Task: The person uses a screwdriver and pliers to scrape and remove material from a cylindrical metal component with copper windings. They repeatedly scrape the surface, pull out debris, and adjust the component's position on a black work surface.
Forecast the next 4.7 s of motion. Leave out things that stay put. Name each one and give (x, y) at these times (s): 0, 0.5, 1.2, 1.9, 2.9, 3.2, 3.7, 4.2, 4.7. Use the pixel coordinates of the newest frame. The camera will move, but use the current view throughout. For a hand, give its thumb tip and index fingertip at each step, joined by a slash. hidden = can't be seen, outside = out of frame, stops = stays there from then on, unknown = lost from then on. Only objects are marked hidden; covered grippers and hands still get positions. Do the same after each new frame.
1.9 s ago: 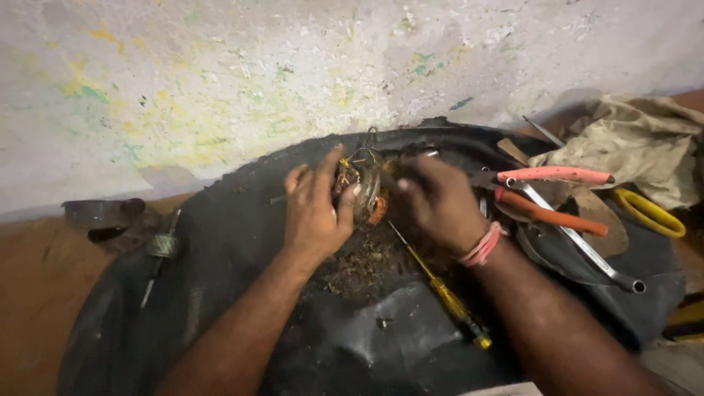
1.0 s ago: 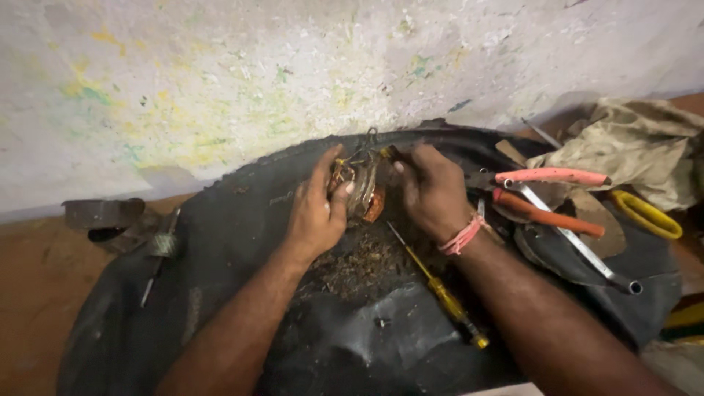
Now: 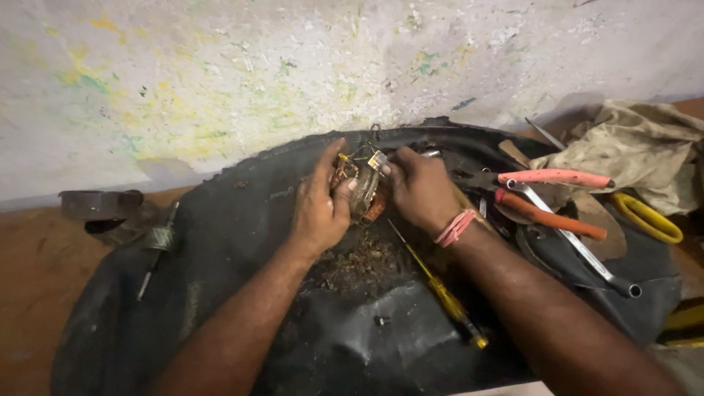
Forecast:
metal stator with copper windings: (362, 188) (360, 189) (361, 190) (358, 185) (357, 188) (359, 187) (340, 181) (330, 195) (330, 198)
flat dark metal blade: (378, 162) (379, 158) (380, 176) (368, 208) (420, 157) (419, 157) (410, 161) (410, 159) (403, 161)
left hand: (348, 182)/(337, 140) (348, 183)/(337, 143) (350, 183)/(339, 139) (345, 178)/(331, 135) (350, 224)/(346, 147) (352, 220)/(343, 150) (304, 193)/(299, 162) (287, 212)/(301, 196) (293, 189)/(303, 185)
right hand: (388, 167)/(395, 166) (392, 163)/(393, 158) (386, 181)/(390, 182) (377, 204)/(380, 208) (420, 171)/(429, 154) (421, 171)/(426, 162) (411, 175)/(417, 154) (412, 176)/(416, 158) (411, 177)/(415, 160)

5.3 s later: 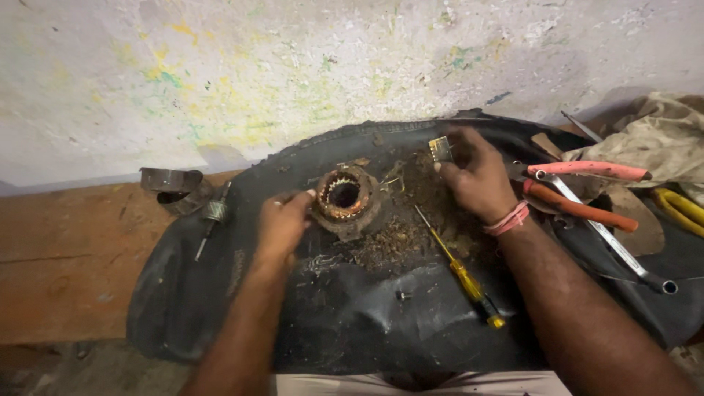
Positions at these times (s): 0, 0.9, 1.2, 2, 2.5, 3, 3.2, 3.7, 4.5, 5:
metal stator with copper windings: (347, 201) (354, 207) (354, 207) (354, 207) (354, 207) (354, 207) (354, 207) (356, 204) (363, 208) (363, 209)
flat dark metal blade: (442, 152) (458, 188) (459, 188) (450, 168) (464, 153) (435, 174) (442, 170) (429, 172) (435, 186) (432, 189)
left hand: (309, 194)/(312, 195) (390, 190)/(421, 173) (418, 170)/(422, 165) (438, 102)/(438, 87) (407, 164)/(403, 165) (418, 191)/(423, 162) (360, 200)/(339, 135) (370, 239)/(342, 165) (377, 238)/(347, 173) (376, 237)/(346, 172)
right hand: (440, 166)/(440, 134) (461, 157)/(460, 128) (467, 154)/(467, 123) (468, 137)/(473, 125) (503, 114)/(506, 113) (419, 183)/(421, 176) (432, 170)/(432, 166) (412, 179)/(415, 178) (420, 192)/(425, 205) (418, 193)/(424, 213)

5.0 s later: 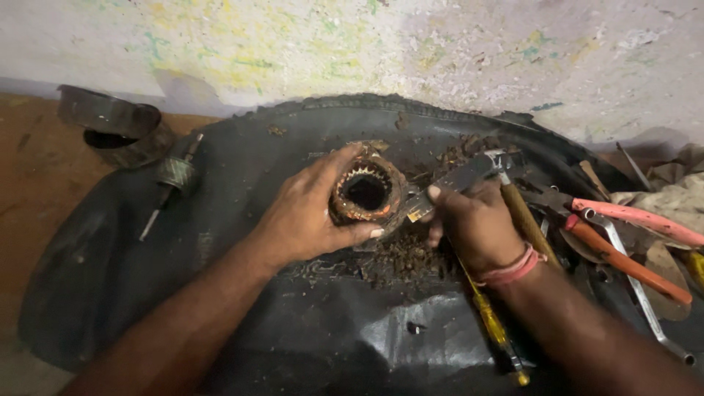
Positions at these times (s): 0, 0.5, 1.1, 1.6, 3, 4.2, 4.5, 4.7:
flat dark metal blade: (449, 187) (444, 195) (442, 199) (428, 207) (447, 175) (442, 186) stops
right hand: (431, 188)/(434, 213) (423, 203)/(426, 222) (418, 204)/(429, 229) (404, 221)/(402, 229) (431, 180)/(431, 197) (426, 192)/(427, 211) (425, 194)/(422, 203) (424, 190)/(427, 193)

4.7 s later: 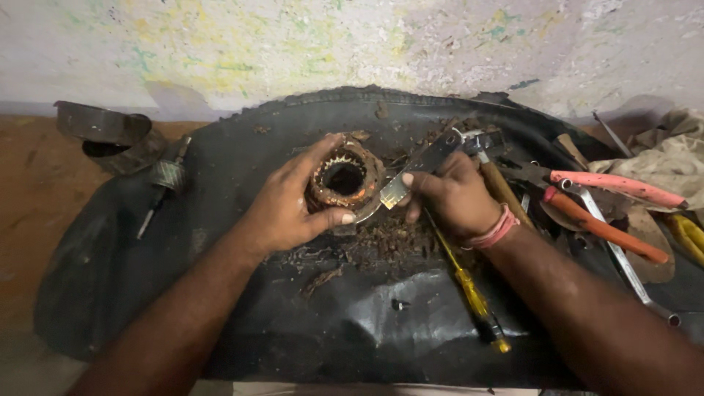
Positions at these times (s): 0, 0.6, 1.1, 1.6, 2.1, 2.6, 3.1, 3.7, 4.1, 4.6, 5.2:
flat dark metal blade: (421, 168) (418, 170) (407, 184) (448, 161) (432, 174) (426, 172) (480, 139) (447, 166) (425, 185) (395, 184) (388, 173)
left hand: (352, 220)/(334, 136) (352, 220)/(333, 137) (351, 218)/(333, 136) (355, 221)/(336, 138) (355, 221)/(335, 137) (354, 218)/(334, 136) (347, 184)/(322, 115) (394, 172)/(391, 170) (379, 190)/(350, 105) (378, 204)/(344, 134) (374, 206)/(345, 142)
right hand: (409, 175)/(412, 179) (405, 173)/(418, 176) (381, 207)/(389, 226) (428, 169)/(426, 175) (412, 178)/(411, 193) (407, 175)/(408, 191) (456, 139)/(458, 130) (446, 234)/(439, 194) (429, 210)/(432, 177) (408, 206)/(405, 185) (399, 193)/(395, 183)

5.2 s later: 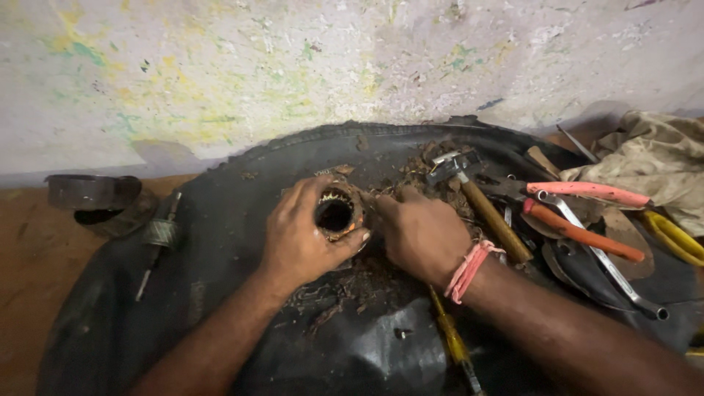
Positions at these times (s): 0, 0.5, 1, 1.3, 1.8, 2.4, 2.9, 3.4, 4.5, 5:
flat dark metal blade: (371, 201) (364, 189) (359, 179) (352, 174) (341, 171) (388, 126) (439, 118) (378, 210) (372, 205) (372, 203)
right hand: (384, 220)/(379, 210) (379, 202)/(368, 197) (364, 186)/(357, 179) (359, 182)/(357, 182) (354, 188)/(335, 166) (395, 138)/(370, 119) (447, 139)/(438, 125) (389, 228)/(390, 215) (402, 226)/(378, 199) (397, 219)/(385, 207)

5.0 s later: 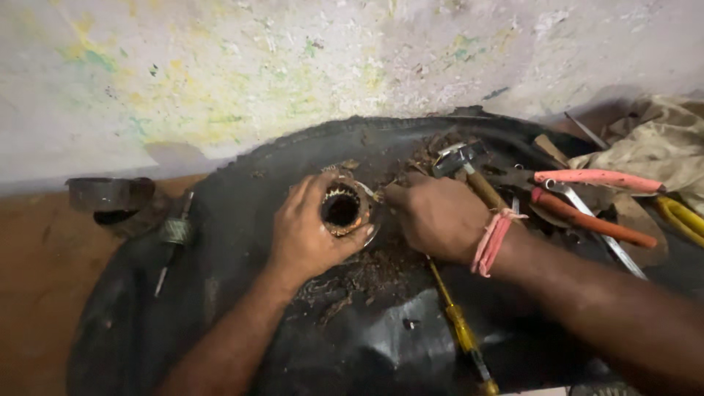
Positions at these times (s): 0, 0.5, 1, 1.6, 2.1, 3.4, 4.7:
right hand: (403, 212)/(391, 200) (393, 204)/(386, 196) (391, 204)/(383, 196) (383, 198)/(367, 186) (415, 227)/(387, 200) (398, 227)/(402, 217) (393, 200)/(382, 192)

